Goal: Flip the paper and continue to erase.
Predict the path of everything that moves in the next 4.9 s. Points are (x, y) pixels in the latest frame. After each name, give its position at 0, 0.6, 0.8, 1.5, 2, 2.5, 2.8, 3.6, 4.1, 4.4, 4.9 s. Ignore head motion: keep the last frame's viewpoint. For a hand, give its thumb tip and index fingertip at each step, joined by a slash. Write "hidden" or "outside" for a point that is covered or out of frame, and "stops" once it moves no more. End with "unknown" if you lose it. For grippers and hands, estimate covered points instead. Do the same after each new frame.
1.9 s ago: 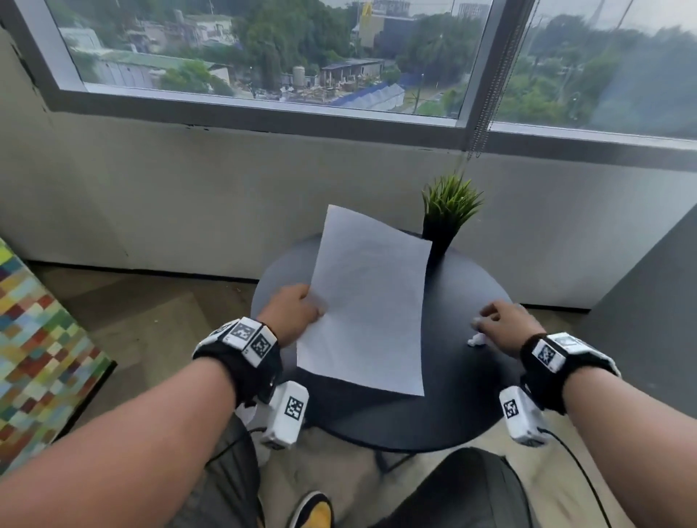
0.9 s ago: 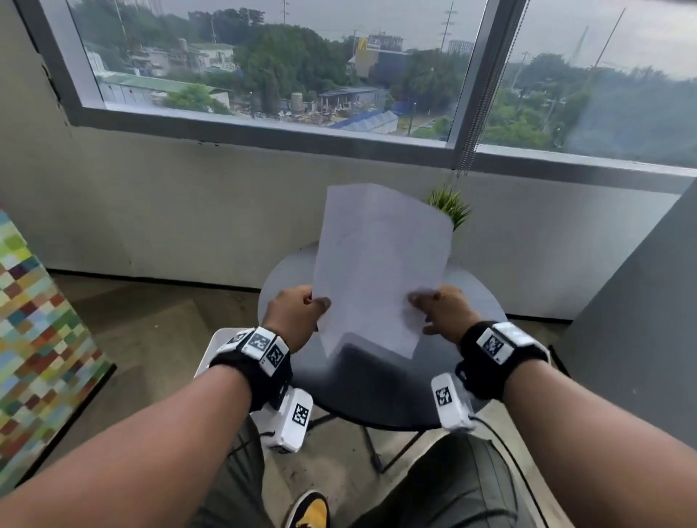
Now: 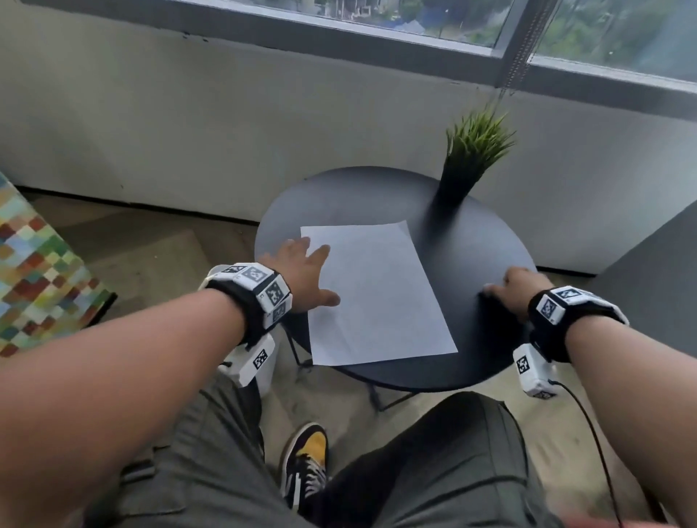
white sheet of paper: (374, 291) (395, 340) (393, 339) (390, 334) (391, 335) (391, 334) (391, 333) (395, 336) (399, 335) stops
left hand: (338, 297)/(324, 243) (364, 331)/(354, 287) (360, 342)/(361, 275) (370, 348)/(361, 275) (367, 351)/(361, 276) (367, 351)/(360, 277) (367, 349)/(353, 273) (366, 348)/(350, 276) (366, 352)/(351, 276) (365, 353)/(351, 277) (358, 337)/(336, 271)
right hand: (485, 285)/(505, 286) (390, 284)/(391, 282) (382, 288)/(384, 288) (384, 289)/(388, 290) (368, 312)/(370, 309) (365, 309)/(367, 304) (382, 289)/(390, 290) (372, 288)/(377, 287) (358, 317)/(354, 317) (356, 318)/(353, 317) (348, 306)/(348, 304)

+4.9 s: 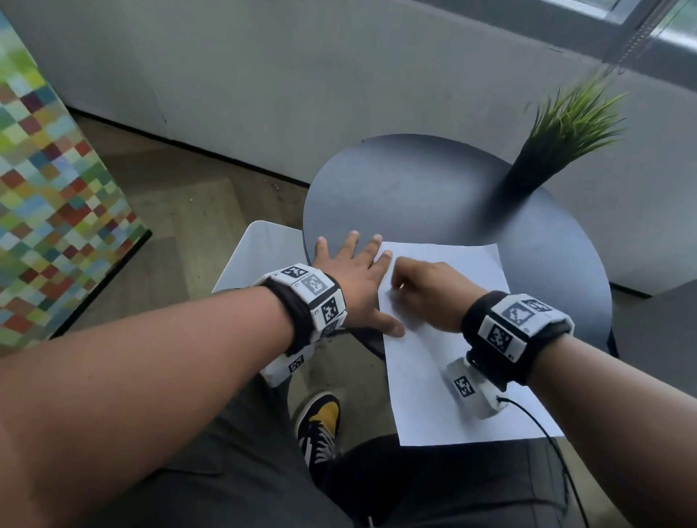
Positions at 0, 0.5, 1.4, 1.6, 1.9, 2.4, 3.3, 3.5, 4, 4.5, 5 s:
left hand: (408, 327)/(389, 249) (410, 329)/(397, 252) (412, 332)/(407, 255) (411, 333)/(406, 258) (409, 334)/(413, 261) (411, 340)/(412, 263) (409, 340)/(422, 261) (411, 340)/(429, 262) (427, 343)/(427, 265) (425, 344)/(433, 265) (422, 343)/(440, 265)
right hand: (400, 291)/(400, 289) (425, 263)/(430, 263) (434, 267)/(440, 266) (409, 298)/(409, 296) (413, 285)/(415, 285) (420, 284)/(424, 283) (431, 284)/(434, 285) (461, 275)/(465, 276) (438, 289)/(439, 288) (438, 281)/(441, 282) (460, 279)/(462, 281)

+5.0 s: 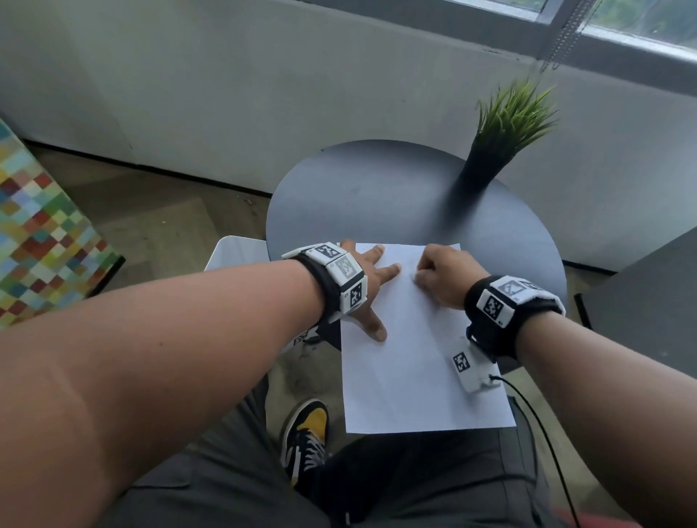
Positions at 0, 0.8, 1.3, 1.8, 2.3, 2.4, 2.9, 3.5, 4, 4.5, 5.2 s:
white sheet of paper: (412, 330) (407, 333) (406, 334) (404, 334) (404, 334) (403, 334) (389, 336) (390, 334) (390, 334) (389, 334) (384, 325)
small white eraser: hidden hidden hidden hidden hidden (428, 281) (424, 297) hidden hidden hidden (436, 293)
left hand: (386, 337)/(400, 262) (380, 340)/(404, 270) (403, 344)/(406, 271) (402, 345)/(411, 267) (401, 347)/(410, 269) (403, 346)/(412, 267) (407, 353)/(403, 276) (404, 356)/(414, 272) (404, 357)/(424, 279) (404, 357)/(423, 278) (398, 345)/(416, 271)
right hand: (419, 273)/(422, 274) (403, 293)/(403, 293) (411, 300)/(413, 296) (430, 278)/(433, 276) (412, 297)/(410, 295) (433, 278)/(438, 278) (427, 295)/(430, 292) (436, 289)/(442, 287) (427, 312)/(424, 307) (423, 321)/(422, 315) (438, 289)/(445, 290)

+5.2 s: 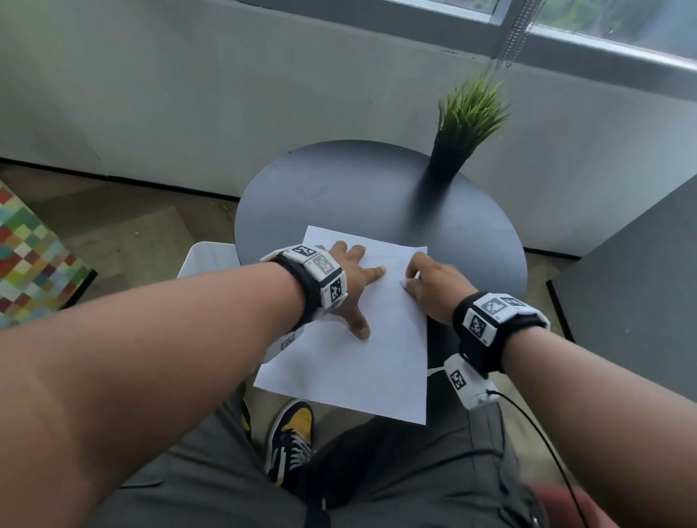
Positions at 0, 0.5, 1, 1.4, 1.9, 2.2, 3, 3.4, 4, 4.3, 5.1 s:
white sheet of paper: (355, 318) (356, 318) (357, 317) (356, 315) (356, 316) (356, 316) (361, 305) (360, 306) (360, 305) stops
small white eraser: (404, 284) hidden hidden hidden hidden hidden hidden hidden hidden hidden (392, 348)
left hand: (368, 336)/(384, 264) (373, 358)/(387, 270) (373, 359)/(386, 271) (375, 356)/(388, 268) (375, 355)/(396, 276) (375, 355)/(395, 276) (381, 365)/(388, 276) (382, 365)/(383, 273) (374, 362)/(394, 279) stops
right hand: (405, 280)/(412, 280) (406, 289)/(411, 283) (384, 316)/(386, 306) (400, 304)/(403, 299) (386, 341)/(385, 335) (386, 335)/(385, 328) (414, 292)/(421, 286) (387, 303)/(385, 296) (404, 303)/(406, 299) (406, 309)/(406, 306) (402, 347)/(391, 342)

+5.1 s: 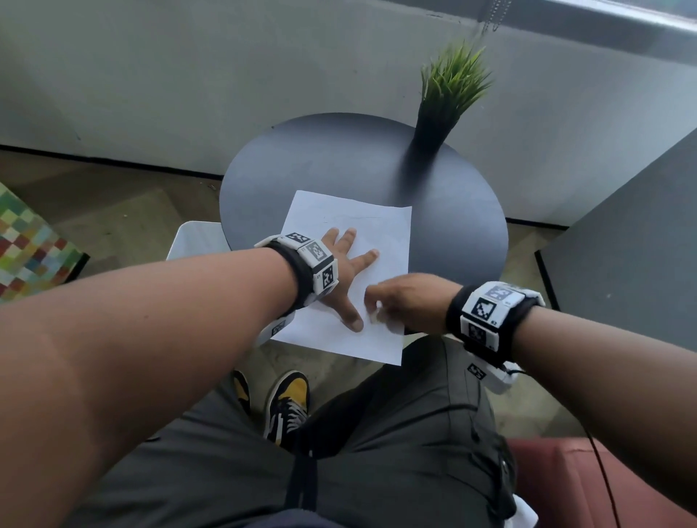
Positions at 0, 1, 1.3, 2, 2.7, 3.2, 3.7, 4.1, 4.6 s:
white sheet of paper: (344, 272) (339, 277) (334, 288) (334, 288) (335, 288) (333, 289) (332, 294) stops
small white eraser: (375, 316) (409, 274) (387, 285) hidden hidden hidden (386, 265) (370, 270) (372, 281)
left hand: (359, 329)/(376, 246) (377, 317)/(370, 257) (371, 331)/(376, 252) (371, 333)/(377, 248) (370, 333)/(377, 247) (370, 333)/(376, 248) (368, 308)/(361, 235) (362, 314)/(363, 236) (365, 317)/(355, 237)
right hand: (383, 315)/(373, 311) (406, 272)/(408, 270) (389, 280)/(390, 277) (387, 268)/(390, 265) (395, 272)/(401, 269) (366, 290)/(366, 284) (387, 259)/(394, 256) (373, 265)/(379, 263) (376, 278)/(383, 276)

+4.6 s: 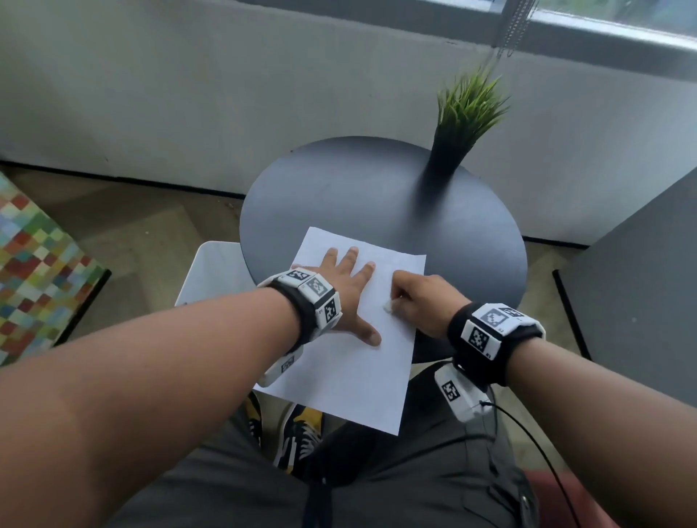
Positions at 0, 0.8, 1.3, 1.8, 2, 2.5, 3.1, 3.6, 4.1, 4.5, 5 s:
white sheet of paper: (348, 323) (360, 308) (358, 311) (374, 317) (402, 298) (401, 291) (415, 321) stops
small white eraser: (389, 306) (447, 272) (447, 272) (448, 274) (431, 272) (383, 268) (361, 247) (359, 252) (357, 256) (356, 260) (354, 273)
left hand: (382, 343)/(371, 261) (312, 296)/(310, 256) (315, 301)/(310, 256) (323, 311)/(316, 271) (341, 328)/(333, 290) (342, 289)/(334, 232) (349, 302)/(356, 237) (344, 309)/(359, 239) (340, 313)/(358, 237) (341, 312)/(358, 236) (334, 324)/(360, 249)
right hand: (393, 303)/(400, 301) (373, 230)/(371, 237) (333, 240)/(324, 251) (450, 275)/(447, 273) (440, 243)/(454, 246) (383, 268)/(384, 271) (363, 249)/(369, 247) (360, 262)/(364, 260) (364, 260)/(366, 259) (362, 260)/(367, 258) (356, 273)/(362, 270)

